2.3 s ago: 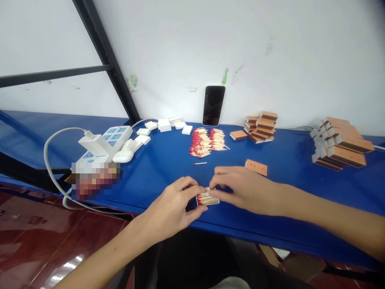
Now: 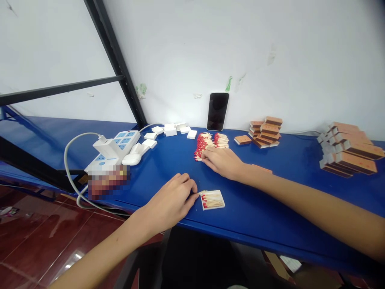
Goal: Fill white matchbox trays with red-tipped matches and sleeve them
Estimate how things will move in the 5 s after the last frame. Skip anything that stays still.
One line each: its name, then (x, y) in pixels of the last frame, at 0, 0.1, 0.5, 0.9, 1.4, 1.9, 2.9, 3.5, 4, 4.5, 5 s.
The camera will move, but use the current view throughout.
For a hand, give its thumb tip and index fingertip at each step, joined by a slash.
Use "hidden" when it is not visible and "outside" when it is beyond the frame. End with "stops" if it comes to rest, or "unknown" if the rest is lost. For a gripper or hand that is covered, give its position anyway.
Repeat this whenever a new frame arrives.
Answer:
white matchbox tray: (212, 200) (212, 200) (212, 200) (212, 200) (212, 200) (212, 200) (214, 195) (207, 190) stops
red-tipped match: hidden hidden (206, 172) (216, 180) hidden hidden hidden hidden hidden hidden hidden
left hand: (198, 194)/(196, 197) (197, 193)/(194, 197) (206, 198)/(204, 203) (202, 186)/(203, 184) (203, 162)/(203, 161) (196, 160)/(195, 163) (209, 203)/(210, 198) (204, 197)/(204, 184) (197, 168)/(198, 166) (197, 162)/(196, 164) (186, 174)/(199, 175)
right hand: (203, 158)/(204, 159) (202, 158)/(203, 160) (210, 171)/(212, 173) (220, 183)/(225, 184) (215, 164)/(216, 166) (215, 168)/(218, 173) (210, 159)/(212, 163) (217, 192)/(220, 195) (212, 160)/(212, 161) (217, 169)/(219, 172) (223, 174)/(224, 177)

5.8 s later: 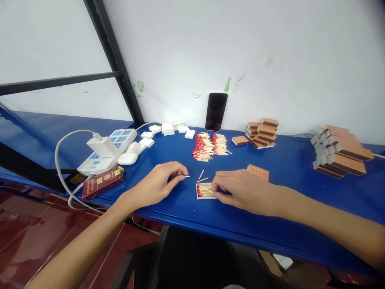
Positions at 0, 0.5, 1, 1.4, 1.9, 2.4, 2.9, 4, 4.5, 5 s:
red-tipped match: (185, 177) (194, 168) (203, 167) (203, 168) (203, 186) hidden hidden hidden hidden hidden
red-tipped match: (203, 180) (203, 180) (204, 175) (211, 172) (223, 175) (218, 175) (212, 175) hidden hidden hidden
left hand: (185, 176)/(187, 177) (189, 172)/(194, 170) (199, 173)/(205, 166) (199, 172)/(200, 173) (205, 187)/(208, 188) (211, 170)/(212, 173) (206, 182)/(211, 181) (197, 162)/(200, 163) (209, 176)/(209, 179) (193, 165)/(193, 167)
right hand: (217, 192)/(220, 195) (205, 177)/(199, 175) (210, 174)/(212, 176) (222, 170)/(221, 174) (233, 175)/(231, 177) (213, 173)/(215, 171) (213, 178)/(213, 179) (217, 166)/(219, 172) (217, 173)/(219, 176) (214, 187)/(216, 191)

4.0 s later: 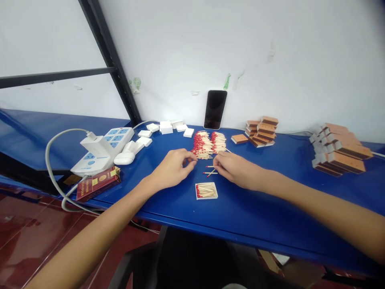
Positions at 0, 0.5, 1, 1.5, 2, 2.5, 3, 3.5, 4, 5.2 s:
left hand: (196, 162)/(198, 163) (208, 176)/(208, 179) (192, 165)/(191, 167) (196, 168)/(195, 171) (198, 191)/(198, 193) (193, 161)/(196, 160) (191, 163)/(190, 165) (200, 177)/(199, 181) (199, 162)/(198, 163) (195, 168)/(197, 169)
right hand: (216, 166)/(218, 171) (216, 173)/(218, 176) (213, 187)/(216, 192) (212, 160)/(213, 162) (217, 172)/(222, 179) (212, 161)/(214, 166) (210, 163)/(211, 167) (213, 158)/(213, 159) (212, 162)/(213, 164) (207, 164)/(207, 165)

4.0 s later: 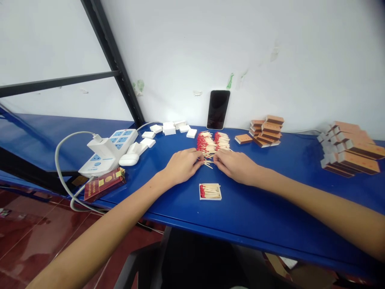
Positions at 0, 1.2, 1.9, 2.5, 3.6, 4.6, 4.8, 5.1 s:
white matchbox tray: (210, 192) (210, 192) (210, 192) (212, 191) (212, 190) (274, 178) hidden hidden
orange matchbox sleeve: (264, 173) (264, 173) (264, 173) (264, 173) hidden (291, 182) outside (373, 155)
left hand: (202, 162)/(201, 163) (199, 168)/(201, 169) (201, 185)/(205, 177) (211, 194)/(211, 182) (210, 199)/(213, 180) (193, 177)/(193, 163) (163, 153)/(159, 142) (155, 152)/(157, 146)
right hand: (216, 162)/(217, 164) (211, 164)/(211, 165) (219, 187)/(222, 188) (217, 187)/(219, 192) unknown

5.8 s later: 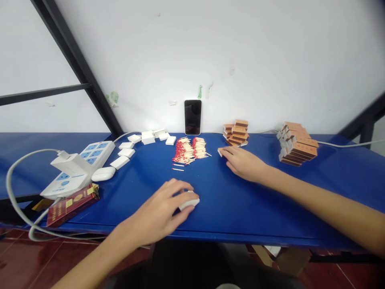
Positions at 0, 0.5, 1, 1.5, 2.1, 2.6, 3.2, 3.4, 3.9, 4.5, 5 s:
white matchbox tray: (189, 202) (188, 203) (188, 203) (188, 203) (186, 194) (183, 192) (180, 195) (179, 195) (178, 194) (185, 195) (183, 193)
orange matchbox sleeve: (224, 151) (242, 170) stops
red-tipped match: (178, 169) (178, 171) (179, 188) hidden hidden hidden hidden hidden hidden hidden hidden
small bunch of red-tipped matches: hidden hidden hidden (195, 174) (197, 182) (182, 192) (181, 195) hidden hidden hidden hidden
left hand: (189, 204)/(198, 198) (175, 168)/(174, 170) (173, 189)/(170, 193) (180, 199)/(177, 202) (187, 205)/(183, 194) (182, 199)/(184, 188) (180, 200)/(182, 189) (181, 201)/(182, 189) (179, 201)/(180, 188) (182, 203)/(185, 190) (180, 201)/(183, 187)
right hand: (228, 161)/(219, 153) (197, 163)/(193, 162) (192, 163)/(196, 166) (200, 174)/(204, 177) (203, 183)/(207, 186) (191, 192)/(194, 193) (187, 195)/(189, 195) (185, 195)/(187, 196) (184, 193)/(185, 195) (202, 179)/(206, 185) (196, 176)/(198, 178)

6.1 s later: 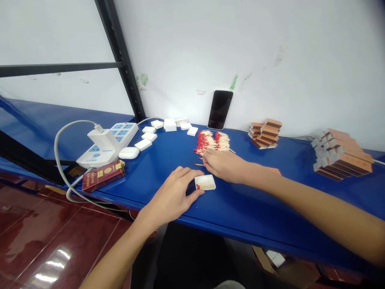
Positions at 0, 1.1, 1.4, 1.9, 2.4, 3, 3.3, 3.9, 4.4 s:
white matchbox tray: (205, 183) (205, 184) (206, 185) (206, 185) (197, 184) (206, 183) stops
left hand: (203, 190)/(206, 178) (203, 190)/(206, 190) (202, 191)/(203, 182) (202, 191)/(202, 182) (201, 190)/(199, 180) (201, 189)/(202, 169) (201, 189)/(203, 171) (201, 190)/(199, 183) (201, 191)/(199, 184)
right hand: (206, 163)/(207, 164) (211, 181)/(210, 185) (209, 180)/(210, 184) (205, 158)/(208, 163) (202, 185)/(203, 190) (227, 153)/(226, 156) (226, 160)/(229, 165) (210, 158)/(210, 160) (208, 156)/(210, 161)

